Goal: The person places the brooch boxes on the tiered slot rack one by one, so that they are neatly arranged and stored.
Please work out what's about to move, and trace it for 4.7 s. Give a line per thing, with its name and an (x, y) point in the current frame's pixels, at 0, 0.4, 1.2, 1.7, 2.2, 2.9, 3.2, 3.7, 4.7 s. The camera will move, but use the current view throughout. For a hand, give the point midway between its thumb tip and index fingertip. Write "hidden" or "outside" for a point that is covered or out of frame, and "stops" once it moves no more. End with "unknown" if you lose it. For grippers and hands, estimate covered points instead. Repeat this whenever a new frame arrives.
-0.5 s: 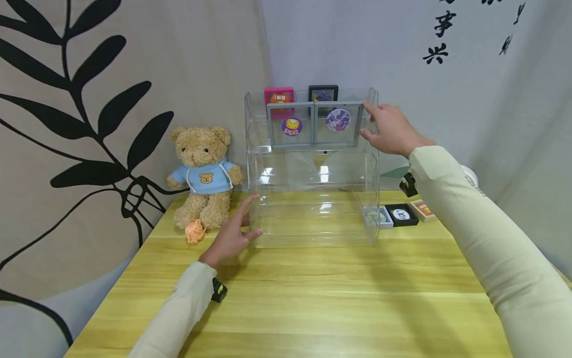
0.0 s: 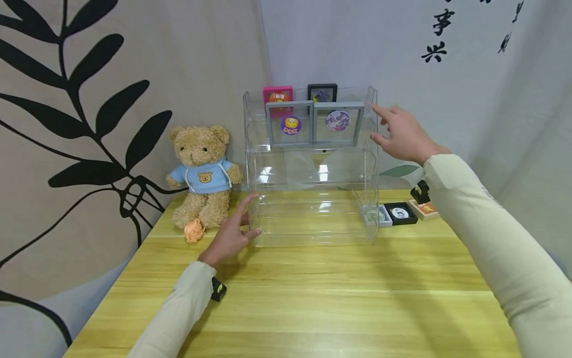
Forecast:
beige brooch box with orange badge: (425, 209) (425, 209) (425, 209) (426, 207) (426, 206) (427, 202) (429, 207) (427, 183) (359, 166)
right hand: (366, 119) (397, 138) (424, 201) (430, 213) (432, 213) (430, 206) (429, 199) (430, 177) (362, 156)

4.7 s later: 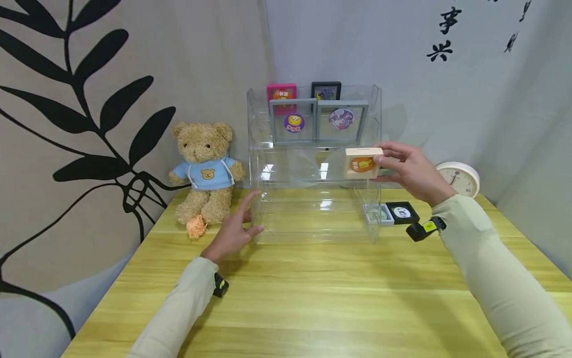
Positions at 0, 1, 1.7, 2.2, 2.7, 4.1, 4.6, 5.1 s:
beige brooch box with orange badge: (362, 164) (301, 163) (289, 165) stops
black brooch box with white badge: (402, 212) (402, 212) (402, 212) (402, 212) (402, 212) (405, 217) (412, 209) (415, 200)
right hand: (365, 154) (302, 155) (289, 154) (306, 155) (369, 167) (403, 216) (408, 212) (409, 198)

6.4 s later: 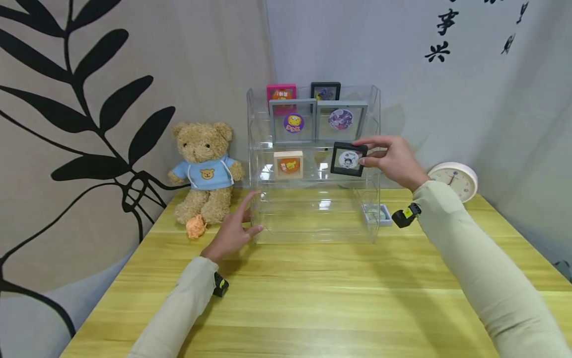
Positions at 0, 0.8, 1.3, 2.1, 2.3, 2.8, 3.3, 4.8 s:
black brooch box with white badge: (349, 159) (321, 162) stops
white brooch box with green badge: (376, 214) (376, 214) (376, 214) (376, 214) (376, 214) (379, 215) (389, 211) (360, 146)
right hand: (352, 154) (321, 157) (320, 158) (383, 169) (376, 200) (377, 215) (384, 213) (363, 142)

